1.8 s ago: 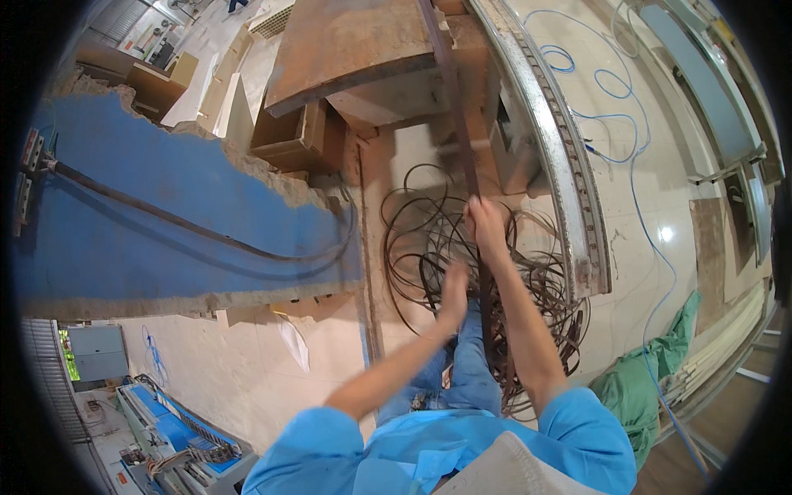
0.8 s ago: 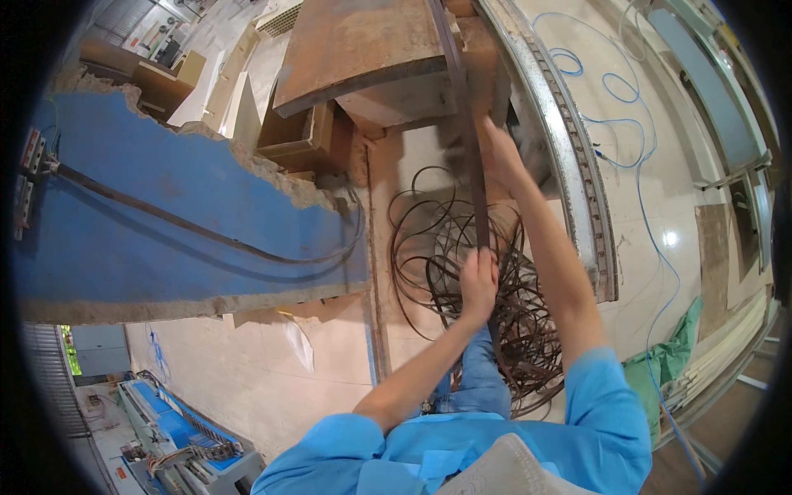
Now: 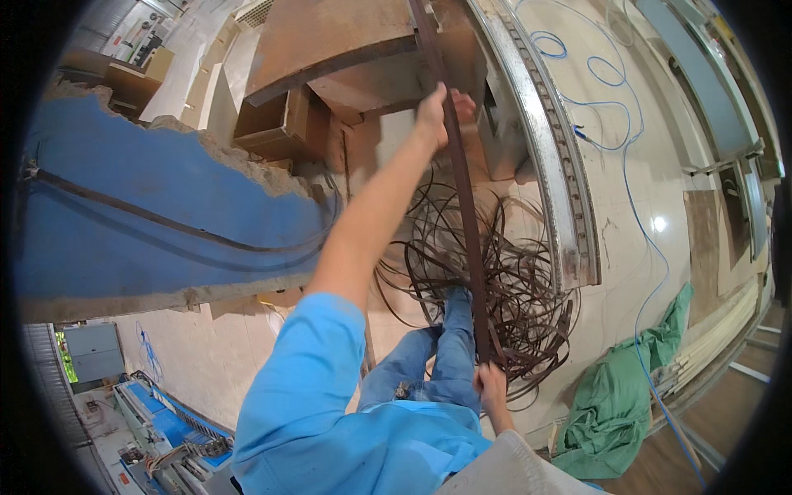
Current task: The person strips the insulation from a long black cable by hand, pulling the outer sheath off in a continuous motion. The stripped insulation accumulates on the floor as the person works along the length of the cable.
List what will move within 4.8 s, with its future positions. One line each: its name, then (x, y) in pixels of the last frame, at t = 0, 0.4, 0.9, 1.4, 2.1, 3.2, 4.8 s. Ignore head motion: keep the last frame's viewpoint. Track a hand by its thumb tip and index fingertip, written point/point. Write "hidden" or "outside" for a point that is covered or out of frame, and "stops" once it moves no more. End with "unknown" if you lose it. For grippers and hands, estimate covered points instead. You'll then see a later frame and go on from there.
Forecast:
long dark brown flat cable strip: (469, 223) (447, 206) (450, 199) (461, 215) (442, 179) (464, 207) (453, 210)
left hand: (436, 85)/(455, 94) (434, 118)/(443, 131) (460, 302)/(468, 308) (430, 119)/(459, 133) (442, 180)/(452, 195) (440, 89)/(451, 99) (435, 106)/(445, 117)
right hand: (483, 366)/(477, 381) (494, 382)/(489, 379) (435, 66)/(426, 80) (472, 299)/(468, 314) (487, 211)/(492, 198) (494, 420)/(480, 434) (492, 396)/(485, 399)

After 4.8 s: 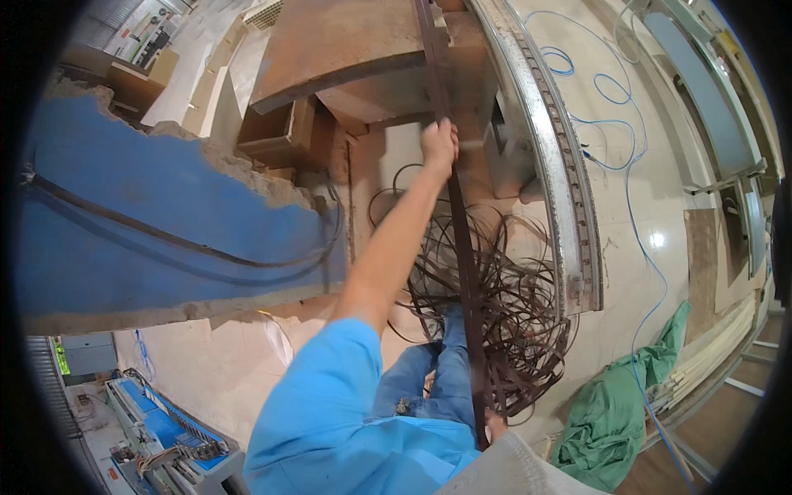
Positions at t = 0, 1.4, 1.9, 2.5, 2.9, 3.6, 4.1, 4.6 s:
long dark brown flat cable strip: (460, 229) (467, 223) (459, 219) (470, 222) (460, 213) (469, 221) (463, 229) (460, 212)
left hand: (446, 121)/(456, 133) (452, 102)/(460, 112) (469, 295)/(477, 306) (446, 196)/(463, 210) (452, 119)/(461, 128) (474, 319)/(485, 328) (443, 91)/(464, 103) (465, 224)/(473, 235)
right hand: (490, 412)/(483, 414) (481, 409)/(478, 414) (466, 138)/(455, 150) (474, 280)/(468, 294) (481, 407)/(476, 413) (455, 120)/(447, 134) (473, 368)/(466, 381) (493, 233)/(498, 218)

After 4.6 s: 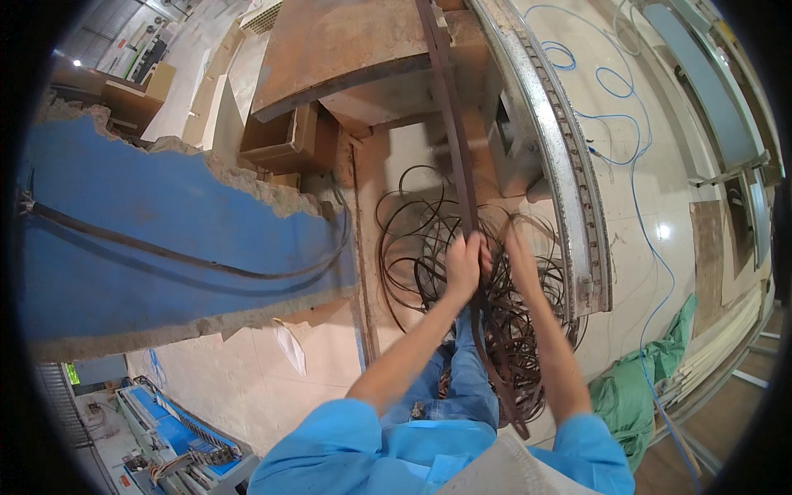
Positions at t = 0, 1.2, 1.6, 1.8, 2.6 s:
left hand: (475, 235)/(483, 246) (458, 131)/(467, 143) (483, 285)/(490, 298) (480, 315)/(488, 324) (455, 112)/(466, 124)
right hand: (503, 243)/(507, 227) (498, 412)/(500, 408) (472, 107)/(466, 121) (450, 106)/(446, 122) (491, 415)/(485, 420)

